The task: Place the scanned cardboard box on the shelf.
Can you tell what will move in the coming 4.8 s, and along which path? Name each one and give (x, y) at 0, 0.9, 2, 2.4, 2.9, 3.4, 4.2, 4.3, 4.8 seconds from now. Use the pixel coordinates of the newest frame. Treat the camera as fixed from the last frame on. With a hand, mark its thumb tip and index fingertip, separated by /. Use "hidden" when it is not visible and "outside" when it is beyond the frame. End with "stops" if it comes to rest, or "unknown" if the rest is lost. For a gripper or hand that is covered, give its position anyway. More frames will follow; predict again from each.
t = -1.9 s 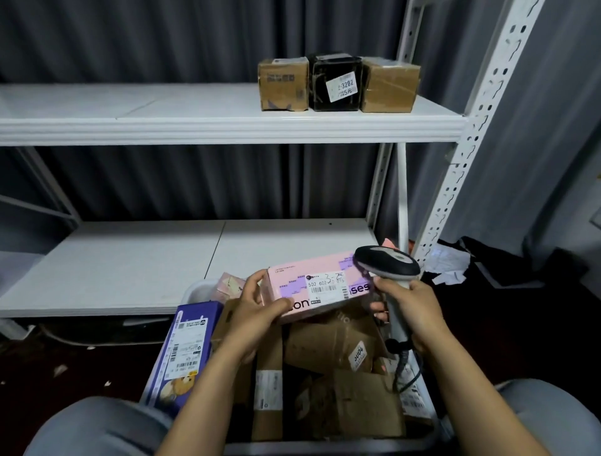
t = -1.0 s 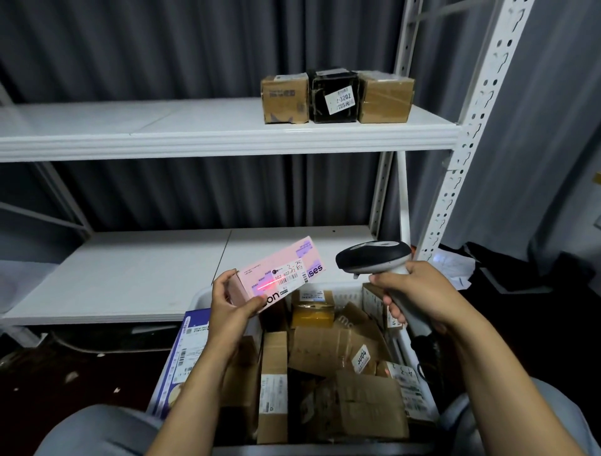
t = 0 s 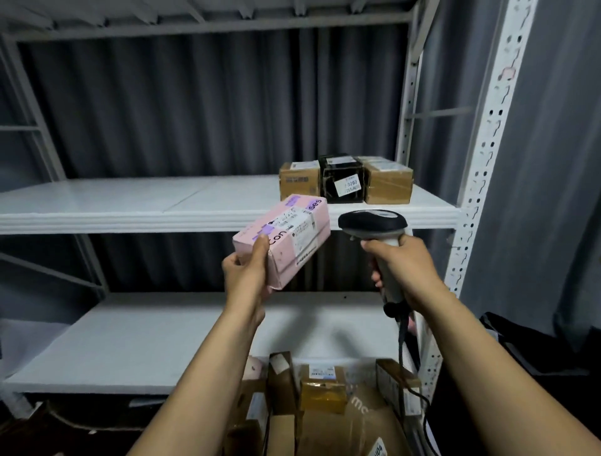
handheld barcode scanner: (377, 235) (370, 187) (371, 250) (396, 366) (406, 417) (405, 403) (372, 381) (366, 379) (393, 371)
pink box with purple print: (284, 239) (298, 191) (305, 183) stops
brown cardboard box marked 2-2: outside outside outside outside outside outside (346, 452) outside (285, 391)
left hand: (267, 230)/(260, 248) (295, 187)/(277, 171) (305, 261)/(299, 242) (349, 419)/(344, 393) outside (333, 445)/(316, 397) (328, 447)/(318, 426) outside/(320, 424) (292, 418)/(273, 402)
right hand: (361, 242)/(370, 250) (363, 195)/(368, 199) (366, 264)/(373, 267) (392, 384)/(400, 381) (405, 439)/(412, 442) (394, 419)/(403, 426) (361, 395)/(363, 388) (355, 396)/(358, 386) (382, 381)/(389, 394)

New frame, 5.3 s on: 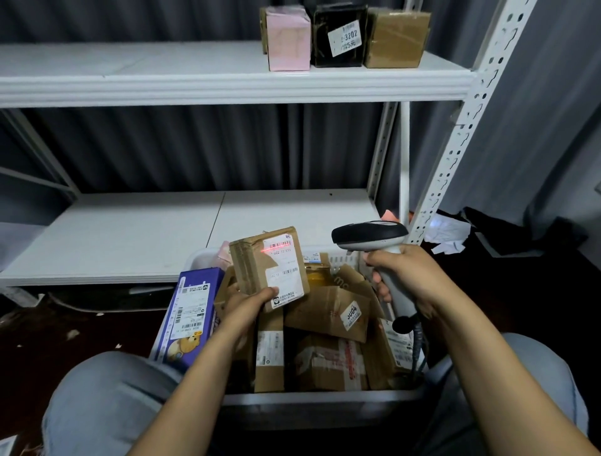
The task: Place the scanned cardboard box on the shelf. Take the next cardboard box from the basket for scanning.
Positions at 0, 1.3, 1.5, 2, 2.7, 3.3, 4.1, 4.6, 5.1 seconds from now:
handheld barcode scanner: (377, 246) (316, 42) (318, 39) (314, 22) (307, 4) (313, 32) (302, 245) (302, 266) (310, 244)
brown cardboard box marked 2-2: (269, 269) (218, 66) (234, 58) (230, 47) (244, 39) stops
small brown box with white and blue label: (226, 290) (226, 290) (226, 290) (226, 290) (226, 290) (226, 290) (226, 290) (234, 287) (244, 268)
left hand: (281, 287)/(261, 278) (182, 39)/(204, 62) (196, 13)/(217, 48) (236, 50)/outside (237, 39)/(227, 5) (238, 61)/(228, 27) (248, 295)/(238, 274) (245, 300)/(229, 286) (236, 282)/(224, 264)
right hand: (362, 256)/(371, 268) (307, 64)/(318, 71) (310, 58)/(321, 67) (310, 41)/(318, 46) (305, 23)/(311, 31) (305, 48)/(316, 59) (297, 255)/(310, 253) (299, 276)/(311, 276) (298, 257)/(304, 254)

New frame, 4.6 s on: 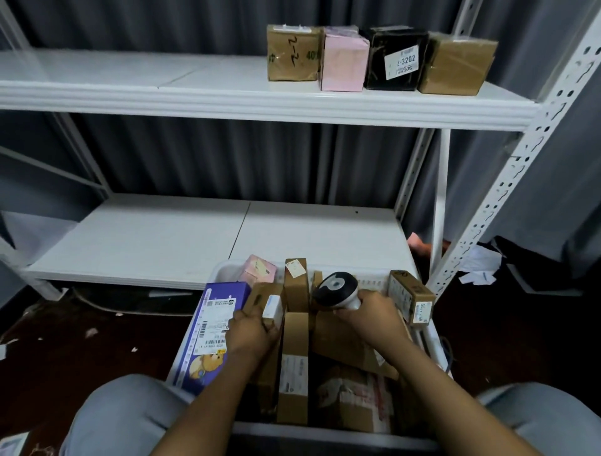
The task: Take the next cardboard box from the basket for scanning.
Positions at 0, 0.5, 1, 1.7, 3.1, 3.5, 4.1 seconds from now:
handheld barcode scanner: (340, 294) (354, 273) (380, 265) (371, 274) (376, 154) (378, 83) (384, 56)
small brown box with white and blue label: (263, 307) (281, 294) (331, 297) (288, 294) (260, 161) (281, 82) (301, 72)
left hand: (273, 321)/(257, 304) (271, 306)/(259, 285) (331, 333)/(297, 269) (278, 304)/(265, 297) (273, 195)/(228, 144) (281, 123)/(267, 44) (289, 77)/(290, 32)
right hand: (337, 305)/(348, 305) (340, 286)/(346, 283) (363, 270)/(368, 272) (359, 285)/(365, 294) (362, 168)/(374, 179) (368, 106)/(382, 112) (375, 76)/(387, 79)

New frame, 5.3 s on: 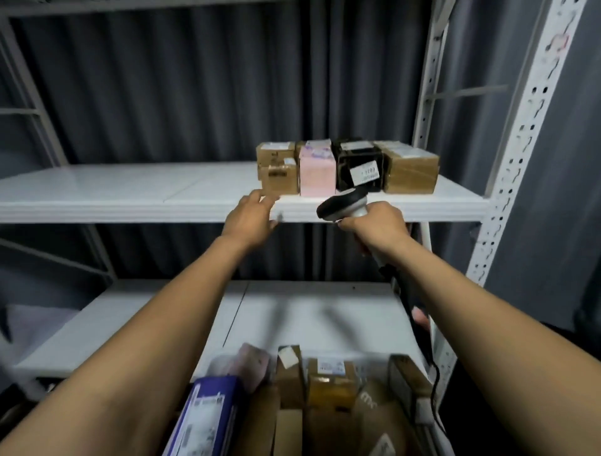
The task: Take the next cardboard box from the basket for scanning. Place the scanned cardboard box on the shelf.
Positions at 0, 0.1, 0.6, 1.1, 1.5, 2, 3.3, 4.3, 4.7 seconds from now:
handheld barcode scanner: (347, 209) (341, 237) (339, 342) (346, 357) (348, 352) (370, 342) (388, 349) (337, 288) (310, 218)
flat brown box with red print: (289, 374) (289, 374) (289, 374) (290, 365) (290, 355) (315, 339) (285, 366) (258, 309) (210, 217)
left hand: (275, 218)/(275, 193) (273, 252)/(274, 226) (270, 377)/(270, 354) (303, 379)/(288, 363) (296, 364)/(283, 347) (290, 333)/(276, 318) (269, 385)/(244, 353) (234, 329)/(214, 317) (194, 210)/(171, 229)
right hand: (340, 222)/(351, 230) (337, 251)/(347, 258) (334, 357)/(346, 357) (345, 366)/(357, 373) (348, 366)/(360, 371) (360, 354)/(366, 360) (375, 360)/(383, 368) (327, 301)/(334, 306) (299, 229)/(311, 236)

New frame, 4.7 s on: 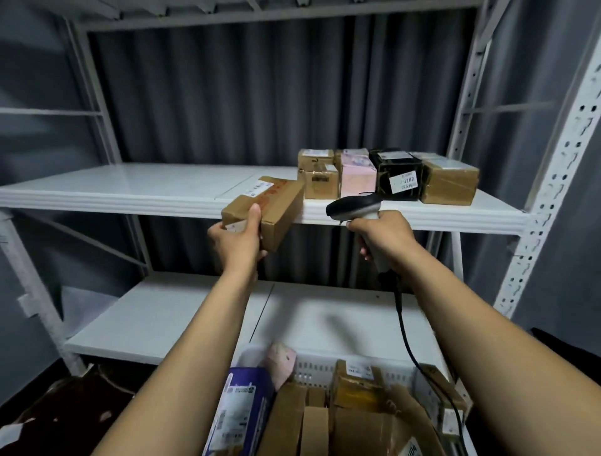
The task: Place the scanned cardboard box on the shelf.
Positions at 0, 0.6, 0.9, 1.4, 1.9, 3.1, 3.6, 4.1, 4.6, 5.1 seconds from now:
handheld barcode scanner: (359, 215) (350, 177) (357, 169) (348, 173) (351, 184) (301, 391) (314, 386) (335, 443) outside (344, 435)
flat brown box with red print: (265, 211) (280, 189) (286, 186) stops
purple box with cartoon print: (239, 414) (239, 414) (239, 414) (239, 414) (239, 414) (229, 427) (242, 399) outside outside (267, 448)
left hand: (256, 202)/(231, 219) (290, 186)/(254, 178) (295, 194)/(280, 171) (292, 192)/(285, 170) (286, 199)/(278, 175) (257, 446)/(222, 410) (270, 420)/(229, 381) outside outside outside/(243, 417)
right hand: (347, 225)/(359, 232) (343, 188)/(349, 191) (352, 181)/(356, 185) (344, 185)/(348, 187) (345, 196)/(353, 201) (301, 406)/(309, 412) (305, 403)/(313, 412) outside outside outside

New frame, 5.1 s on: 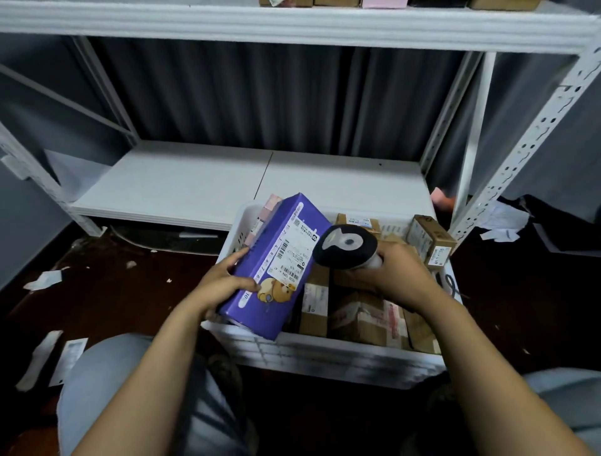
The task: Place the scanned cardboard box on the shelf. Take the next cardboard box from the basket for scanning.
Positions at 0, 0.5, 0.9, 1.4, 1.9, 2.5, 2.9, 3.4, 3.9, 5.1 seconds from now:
handheld barcode scanner: (349, 251) (368, 245) (364, 240) (350, 162) outside outside outside outside outside (356, 227)
purple box with cartoon print: (277, 266) (277, 277) (275, 278) (252, 199) outside outside outside outside outside outside
left hand: (259, 288)/(252, 248) (256, 296)/(256, 256) (259, 298)/(255, 260) (234, 202)/(246, 205) outside/(170, 8) outside outside outside outside (289, 264)/(284, 241)
right hand: (348, 269)/(357, 267) (363, 265)/(370, 258) (356, 259)/(369, 257) (336, 177)/(343, 186) outside/(318, 16) outside outside outside outside (349, 242)/(362, 245)

